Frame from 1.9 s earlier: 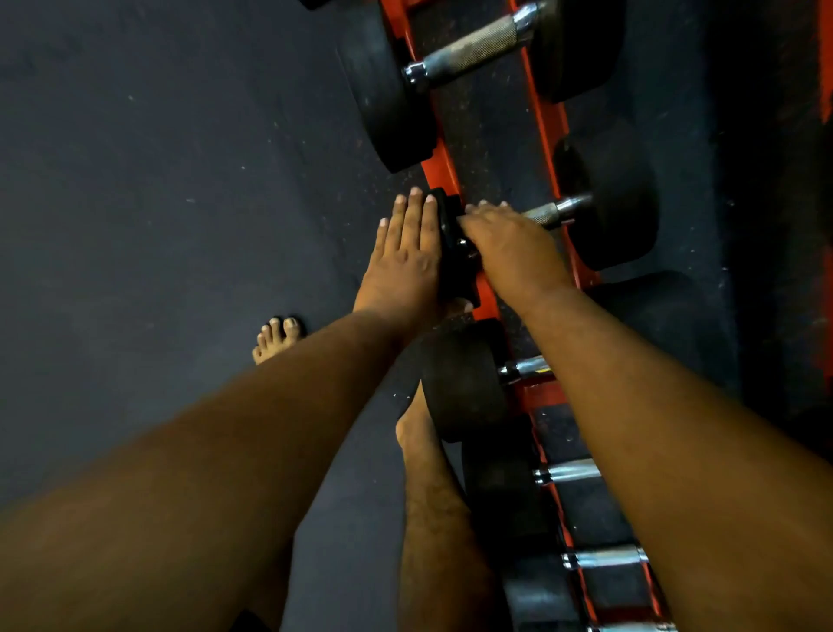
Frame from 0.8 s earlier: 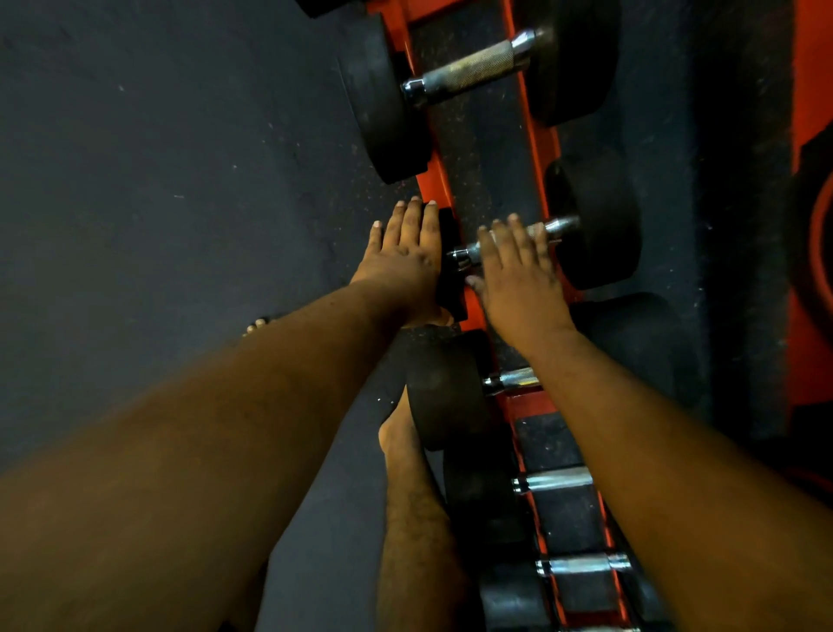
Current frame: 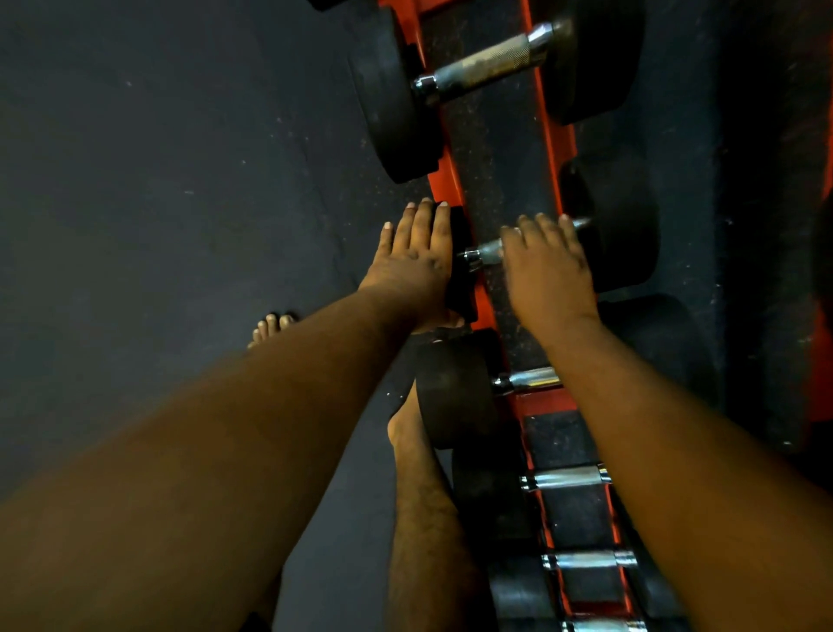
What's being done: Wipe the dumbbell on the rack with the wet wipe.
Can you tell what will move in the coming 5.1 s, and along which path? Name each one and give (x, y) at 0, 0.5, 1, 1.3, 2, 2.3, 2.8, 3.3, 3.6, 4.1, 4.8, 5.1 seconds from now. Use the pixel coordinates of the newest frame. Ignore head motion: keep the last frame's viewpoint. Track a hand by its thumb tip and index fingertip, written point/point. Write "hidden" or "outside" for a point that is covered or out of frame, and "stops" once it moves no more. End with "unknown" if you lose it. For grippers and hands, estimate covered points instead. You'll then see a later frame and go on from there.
white wet wipe: (511, 239) (494, 243) (486, 250) (510, 304) (546, 254) (549, 221) (522, 257) (504, 235) (491, 263) (483, 283) (481, 246) (515, 275)
right hand: (510, 254)/(514, 233) (483, 269)/(486, 231) (499, 280)/(472, 251) (514, 300)/(509, 287) (555, 220)/(547, 219) (556, 203)/(547, 209) (525, 220)/(524, 228) (512, 213)/(500, 225) (491, 228)/(482, 238) (485, 283)/(477, 267) (488, 283)/(472, 239) (534, 293)/(522, 261)

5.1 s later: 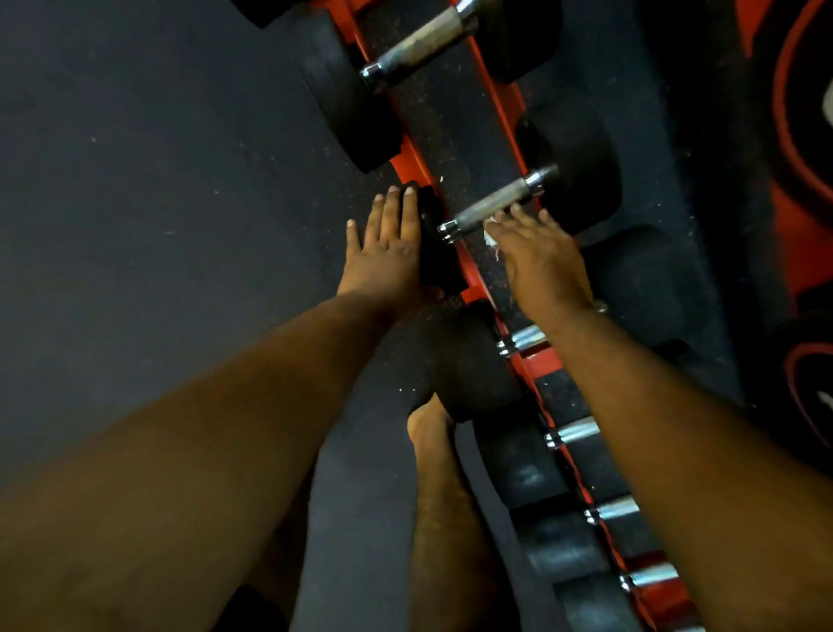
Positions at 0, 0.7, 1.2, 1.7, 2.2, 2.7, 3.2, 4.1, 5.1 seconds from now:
white wet wipe: (492, 236) (528, 329) (508, 337) (551, 319) (514, 338) (521, 335) (506, 335) (542, 368) (560, 338)
left hand: (441, 290)/(402, 188) (514, 404)/(456, 319) (502, 406)/(459, 314) stops
right hand: (514, 248)/(495, 221) (528, 352)/(522, 319) (527, 365)/(506, 330) (537, 355)/(553, 309) (521, 372)/(514, 332) (537, 362)/(521, 324) (524, 373)/(507, 333) (543, 367)/(534, 356) (557, 312)/(551, 307)

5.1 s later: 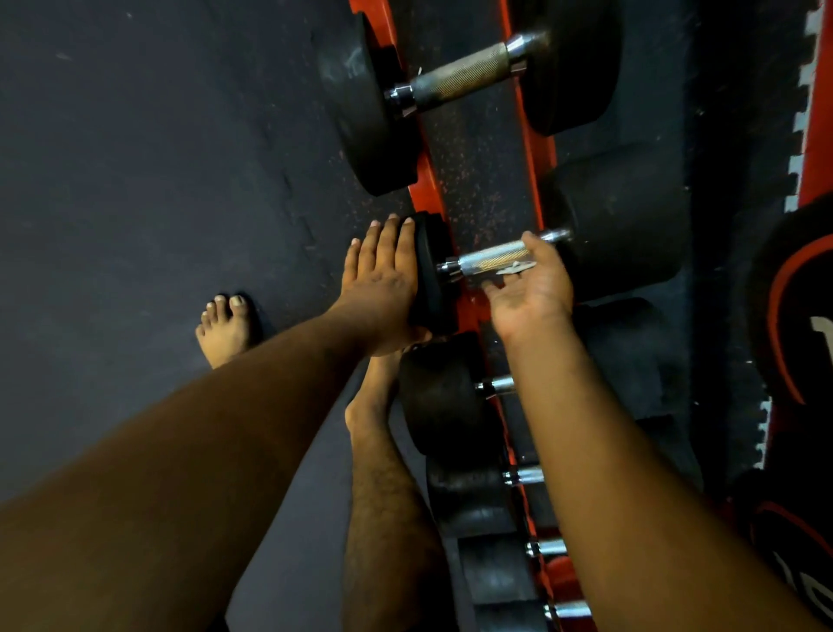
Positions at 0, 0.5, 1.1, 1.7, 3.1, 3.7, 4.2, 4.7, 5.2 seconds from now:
white wet wipe: (514, 268) (514, 262) (481, 274) (461, 281) (491, 379) (490, 382) (491, 382) (492, 383) (521, 375)
left hand: (433, 335)/(402, 216) (432, 335)/(401, 216) (430, 335)/(401, 216) (434, 334)/(401, 214) (475, 451)/(445, 358) stops
right hand: (516, 234)/(512, 231) (523, 224)/(513, 227) (483, 236)/(476, 241) (464, 274)/(456, 266) (500, 407)/(487, 371) (495, 403)/(491, 378) (488, 391)/(491, 370) (491, 395)/(501, 370) (513, 407)/(543, 360)

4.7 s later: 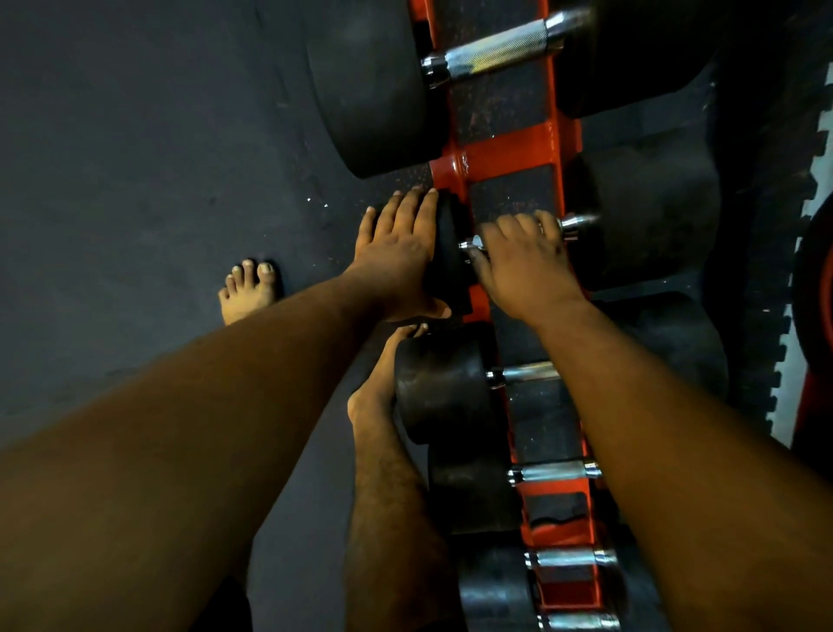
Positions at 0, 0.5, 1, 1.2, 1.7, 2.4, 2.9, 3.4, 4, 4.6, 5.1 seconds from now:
white wet wipe: (478, 242) (513, 236) (488, 260) (523, 292) (538, 249) (543, 244) (538, 220) (524, 247) (482, 236) (518, 212) (503, 231)
right hand: (475, 251)/(490, 232) (502, 279)/(540, 216) (512, 281)/(487, 241) (526, 291)/(526, 282) (544, 213)/(546, 208) (557, 198)/(549, 198) (553, 196)/(548, 203) (539, 204)/(532, 207) (470, 238)/(471, 239) (533, 222)/(529, 193) (504, 257)/(520, 209)

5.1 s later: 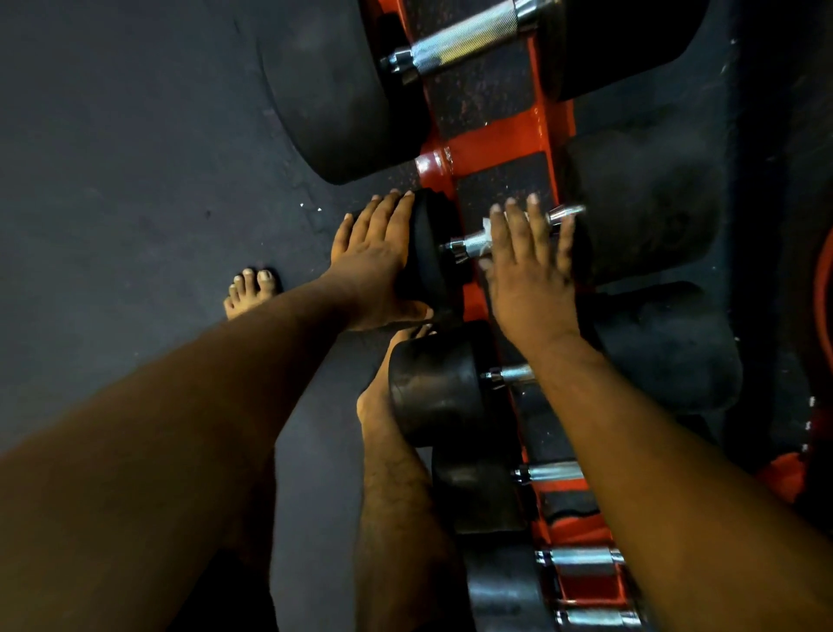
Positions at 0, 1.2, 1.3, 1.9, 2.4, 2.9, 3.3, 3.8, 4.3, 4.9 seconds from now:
white wet wipe: (489, 229) (518, 218) (538, 210) (468, 272) (470, 252) (490, 362) (493, 363) hidden hidden (520, 359)
left hand: (431, 313)/(404, 188) (430, 311)/(407, 186) (429, 312)/(406, 186) (428, 310)/(405, 187) (428, 323)/(400, 220) (472, 454)/(453, 358) (472, 443)/(451, 347) stops
right hand: (492, 256)/(505, 204) (521, 230)/(514, 212) (537, 216)/(534, 206) (480, 271)/(470, 256) (484, 292)/(464, 253) (503, 397)/(495, 361) (509, 390)/(506, 358) (498, 374)/(490, 343) (505, 388)/(517, 358) (550, 386)/(537, 351)

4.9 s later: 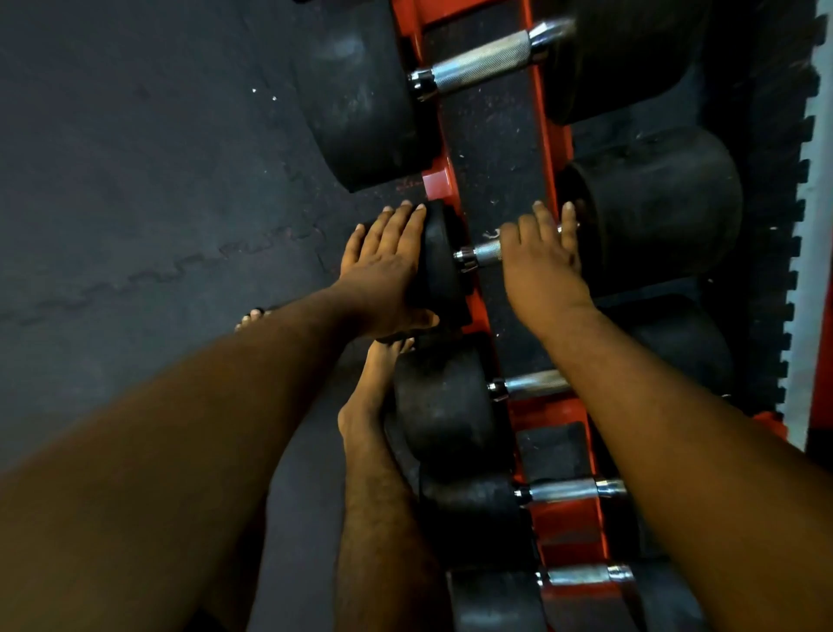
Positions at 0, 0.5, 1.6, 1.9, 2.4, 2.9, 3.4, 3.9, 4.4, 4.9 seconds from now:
white wet wipe: (495, 235) (516, 298) (504, 262) (492, 263) (496, 245) (501, 226) (475, 280) (476, 256) (479, 554) outside
left hand: (434, 319)/(417, 201) (433, 319)/(416, 200) (433, 318)/(417, 200) (434, 318)/(418, 200) (431, 319)/(417, 202) (433, 318)/(419, 200) (433, 316)/(417, 200) (427, 315)/(415, 201) outside outside
right hand: (528, 258)/(513, 229) (515, 295)/(507, 285) (510, 209)/(512, 219) (496, 211)/(499, 224) (547, 202)/(536, 216) (485, 211)/(472, 230) (467, 284)/(457, 286) (482, 294)/(468, 251) outside/(476, 509) outside

